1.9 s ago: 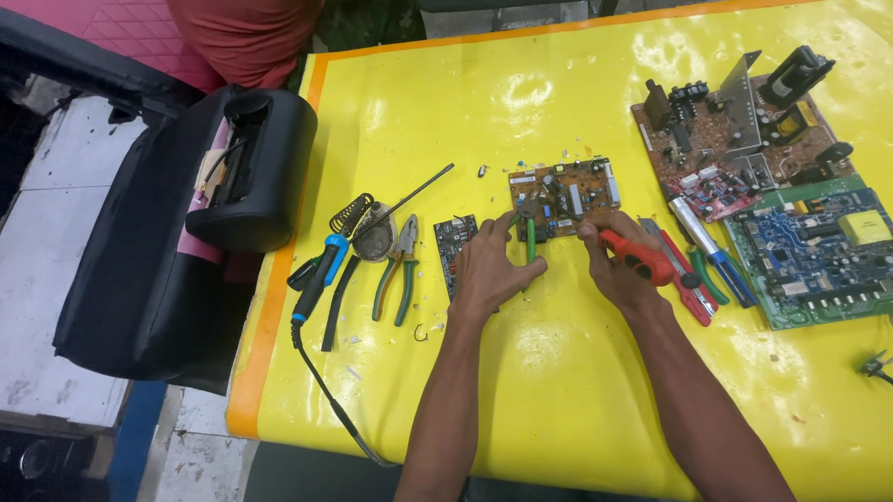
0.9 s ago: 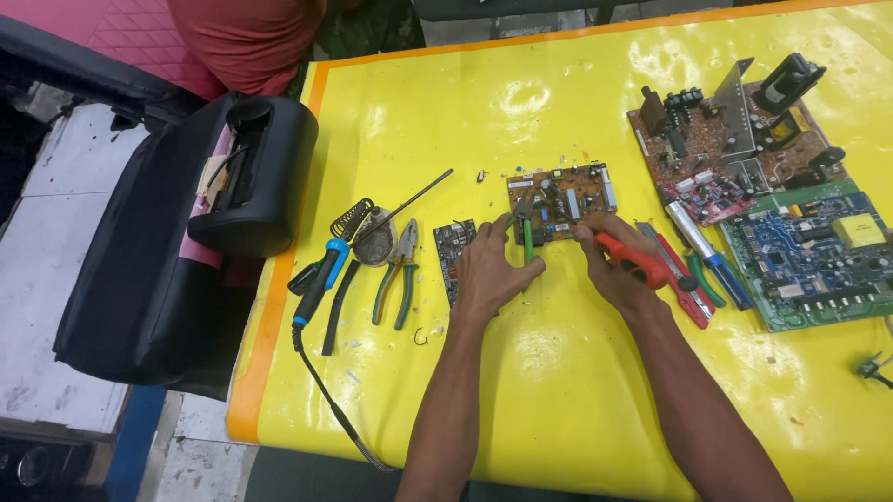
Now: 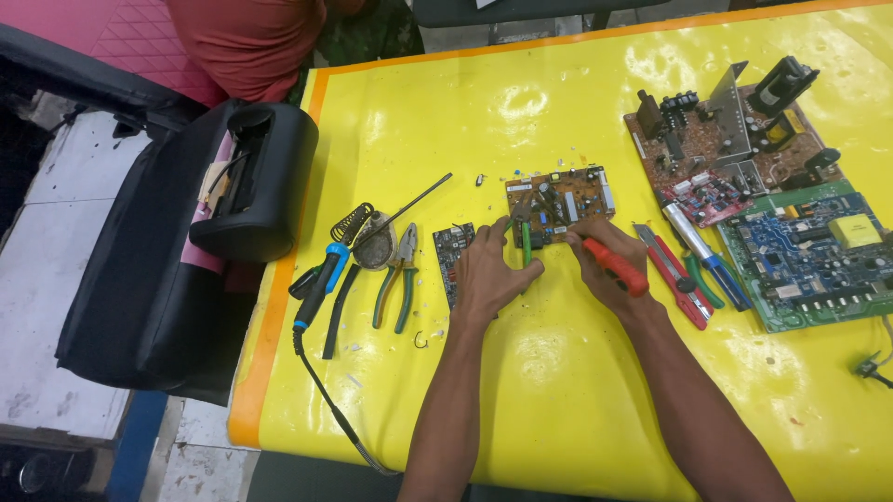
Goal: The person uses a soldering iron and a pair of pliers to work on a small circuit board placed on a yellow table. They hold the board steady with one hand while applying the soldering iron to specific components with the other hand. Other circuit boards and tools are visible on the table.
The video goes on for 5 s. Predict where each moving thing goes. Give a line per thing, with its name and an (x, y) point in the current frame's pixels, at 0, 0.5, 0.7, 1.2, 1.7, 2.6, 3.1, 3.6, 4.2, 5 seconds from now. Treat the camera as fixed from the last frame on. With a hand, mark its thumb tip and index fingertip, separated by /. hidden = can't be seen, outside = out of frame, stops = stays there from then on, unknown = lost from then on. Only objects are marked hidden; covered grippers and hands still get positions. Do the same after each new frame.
red-handled screwdriver: (606, 258) (659, 231) (663, 231) (653, 236) (649, 233) (642, 236) (652, 234) stops
green-handled cutting pliers: (525, 240) (527, 237) (527, 235) (527, 236) (525, 232) (521, 232) (528, 235) (524, 227) (522, 227) (520, 219)
left hand: (536, 264)/(506, 219) (537, 266)/(510, 219) (537, 264)/(510, 217) (536, 263)/(508, 217) (535, 261)/(506, 217) (536, 258)/(502, 216) (548, 259)/(509, 220) (546, 249)/(502, 215) (541, 252)/(505, 209) (531, 247)/(508, 199)
right hand: (567, 235)/(569, 238) (628, 210)/(624, 220) (632, 208)/(628, 216) (621, 206)/(619, 212) (619, 206)/(615, 214) (612, 212)/(610, 220) (621, 213)/(615, 222) (623, 210)/(620, 219) stops

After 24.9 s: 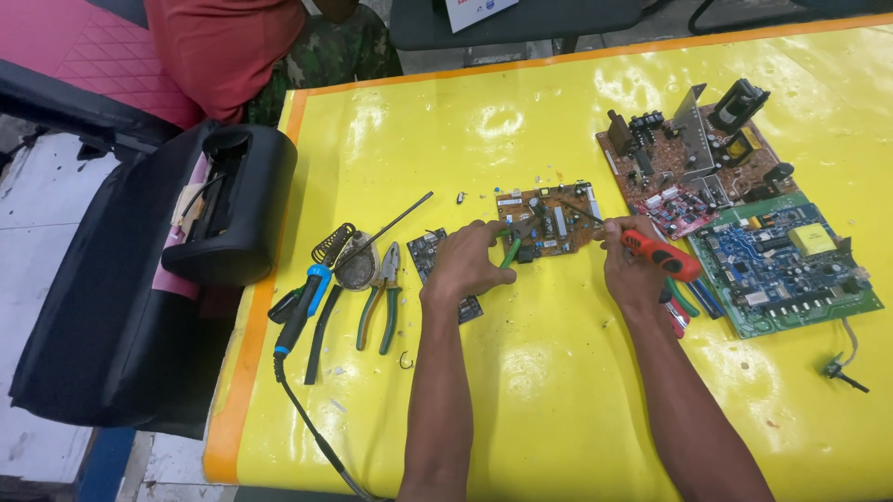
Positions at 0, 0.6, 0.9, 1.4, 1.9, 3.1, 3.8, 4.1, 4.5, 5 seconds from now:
green-handled cutting pliers: (511, 245) (528, 237) (549, 233) (557, 236) (564, 235) (559, 233) (561, 233) (559, 235) (521, 232) (504, 237)
left hand: (512, 277)/(501, 228) (535, 271)/(521, 219) (554, 267)/(537, 218) (574, 260)/(540, 234) (583, 257)/(549, 240) (577, 251)/(544, 235) (589, 254)/(551, 219) (584, 262)/(552, 221) (547, 259)/(517, 221) (524, 258)/(499, 220)

